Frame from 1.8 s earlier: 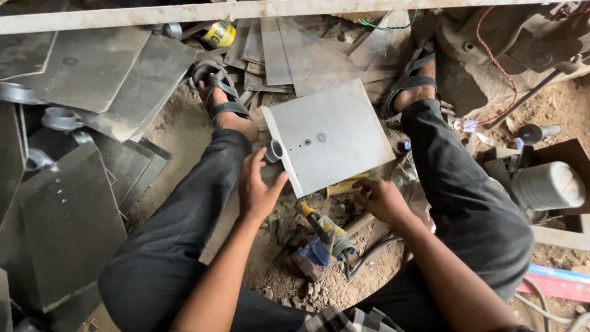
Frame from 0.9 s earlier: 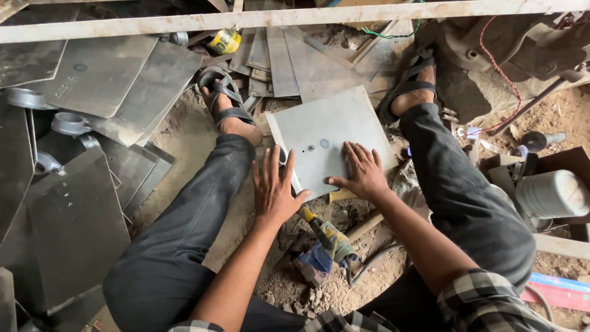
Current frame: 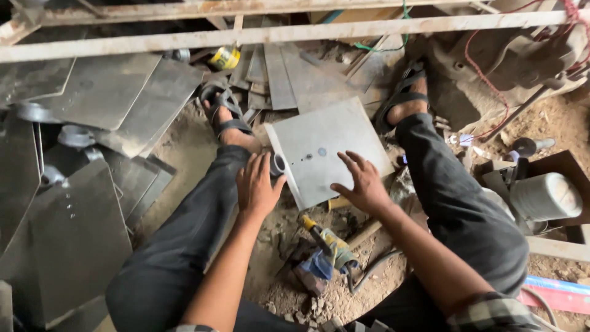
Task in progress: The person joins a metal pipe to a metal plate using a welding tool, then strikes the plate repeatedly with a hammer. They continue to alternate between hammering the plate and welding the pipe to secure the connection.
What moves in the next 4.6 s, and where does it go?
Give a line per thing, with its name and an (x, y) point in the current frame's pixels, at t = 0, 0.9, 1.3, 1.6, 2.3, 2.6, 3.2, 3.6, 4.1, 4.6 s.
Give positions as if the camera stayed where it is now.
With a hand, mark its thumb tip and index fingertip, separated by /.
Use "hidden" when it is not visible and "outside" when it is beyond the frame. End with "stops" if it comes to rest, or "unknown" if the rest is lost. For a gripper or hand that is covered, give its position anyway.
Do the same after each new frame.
yellow cloth-wrapped welding electrode holder: (329, 243) (326, 246) (330, 240) (349, 234) (350, 177) (348, 178) (345, 178) stops
right hand: (332, 190)/(341, 153) (316, 242)/(329, 247) (320, 244)/(325, 247) (352, 249)/(350, 237) (339, 202)/(364, 170) (335, 201)/(363, 171) stops

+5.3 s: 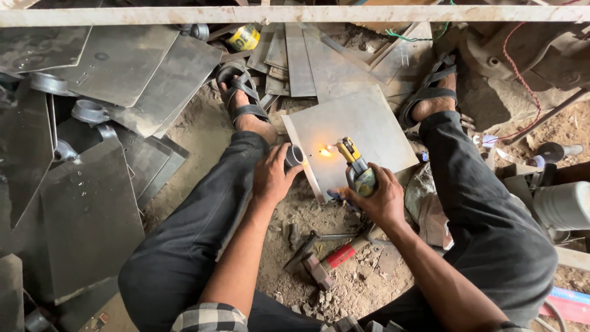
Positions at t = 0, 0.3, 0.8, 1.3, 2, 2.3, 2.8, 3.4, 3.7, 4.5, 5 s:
right hand: (345, 193)/(372, 164) (346, 192)/(370, 167) (349, 188)/(375, 161) (347, 191)/(376, 163) (348, 188)/(367, 165) (350, 185)/(376, 158) (348, 190)/(374, 163) (346, 191)/(374, 165) (354, 181)/(372, 170) (348, 191)/(372, 162) (347, 192)/(373, 164)

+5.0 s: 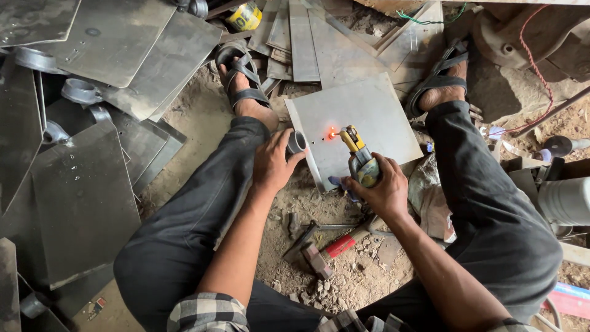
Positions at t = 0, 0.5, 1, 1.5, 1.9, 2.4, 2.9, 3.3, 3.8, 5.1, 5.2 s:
yellow cloth-wrapped welding electrode holder: (363, 160) (364, 160) (373, 158) (367, 161) (366, 161) (379, 153) (362, 233) (306, 253) (299, 250) stops
red-handled hammer: (340, 246) (340, 246) (340, 246) (340, 246) (340, 246) (340, 246) (340, 246) (340, 246) (340, 246) (358, 247) (373, 238)
right hand: (349, 182)/(376, 154) (353, 176)/(374, 161) (356, 176)/(385, 150) (354, 182)/(379, 154) (352, 181)/(377, 155) (360, 174)/(390, 149) (364, 252)/(358, 215) (307, 269)/(297, 246) (330, 230)/(327, 213) (396, 247)/(355, 239) (413, 243)/(395, 230)

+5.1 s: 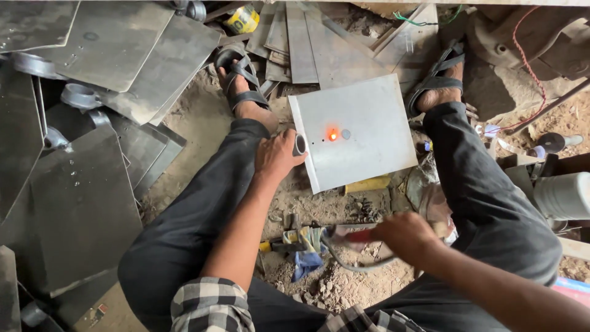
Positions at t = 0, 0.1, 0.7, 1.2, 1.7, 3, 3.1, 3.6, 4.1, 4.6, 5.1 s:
square metal plate with pipe socket: (353, 132) (354, 132) (360, 124) (360, 128) (358, 129) (359, 124) (360, 126) (358, 132) (357, 132) (362, 127) (360, 121)
red-handled hammer: (360, 237) (374, 227) (378, 157) (387, 160) (441, 142) (374, 162) (386, 154) (367, 161) (372, 166) (484, 148) (433, 138)
left hand: (305, 153)/(291, 138) (307, 152)/(293, 139) (314, 151)/(297, 139) (318, 150)/(301, 147) (320, 149)/(300, 143) (319, 151)/(299, 143) (317, 148)/(299, 142) (320, 149)/(301, 141) (317, 153)/(300, 137) (318, 147)/(303, 140) (321, 147)/(301, 138)
right hand: (397, 240)/(356, 233) (413, 236)/(396, 223) (374, 193)/(383, 188) (384, 180)/(384, 195) (439, 164)/(428, 183) (379, 182)/(385, 206) (391, 186)/(388, 199) (376, 178)/(381, 199) (373, 186)/(373, 191) (455, 159)/(437, 148) (432, 165)/(429, 180)

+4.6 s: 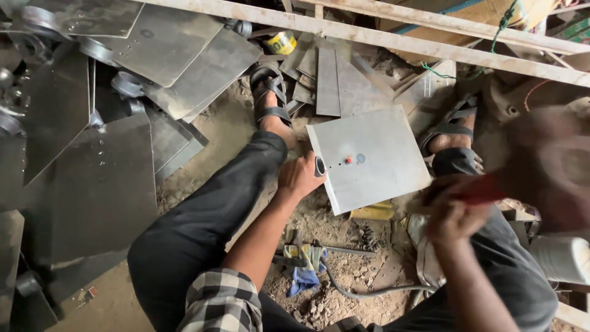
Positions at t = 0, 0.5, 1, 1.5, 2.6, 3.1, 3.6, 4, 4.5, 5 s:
square metal plate with pipe socket: (368, 159) (366, 153) (372, 155) (369, 153) (375, 163) (370, 161) (371, 159) (371, 155) (376, 171) (370, 166)
red-handled hammer: (479, 190) (435, 177) (384, 193) (398, 184) (412, 175) (378, 203) (475, 189) (406, 181) (389, 180) (443, 186)
left hand: (324, 171)/(311, 162) (327, 172)/(310, 160) (325, 175)/(310, 161) (328, 173)/(313, 162) (333, 179)/(318, 170) (331, 180)/(314, 166) (330, 176)/(315, 169) (329, 178)/(314, 167) stops
right hand: (452, 199)/(436, 187) (430, 203)/(425, 217) (379, 211)/(383, 217) (385, 204)/(398, 202) (413, 200)/(415, 205) (376, 212)/(385, 211) (471, 189)/(448, 185) (409, 204)/(407, 214) (392, 203)/(392, 203) (426, 202)/(429, 202)

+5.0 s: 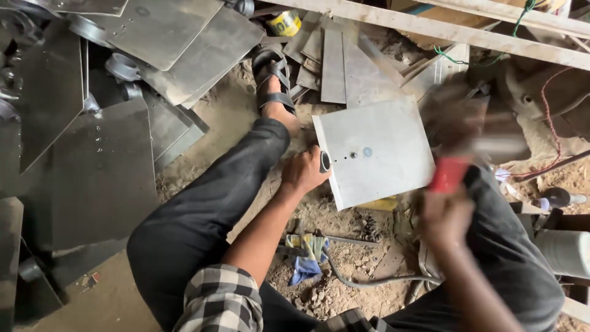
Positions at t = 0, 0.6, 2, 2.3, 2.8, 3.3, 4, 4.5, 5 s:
red-handled hammer: (449, 175) (482, 153) (477, 191) (396, 174) (385, 174) (499, 152) (461, 148) (481, 133) (393, 173)
right hand: (431, 191)/(433, 191) (455, 173)/(447, 184) (462, 202)/(443, 202) (401, 198)/(393, 214) (392, 196)/(403, 205) (476, 167)/(463, 181) (446, 172)/(447, 180) (471, 173)/(464, 187) (406, 201)/(411, 205)

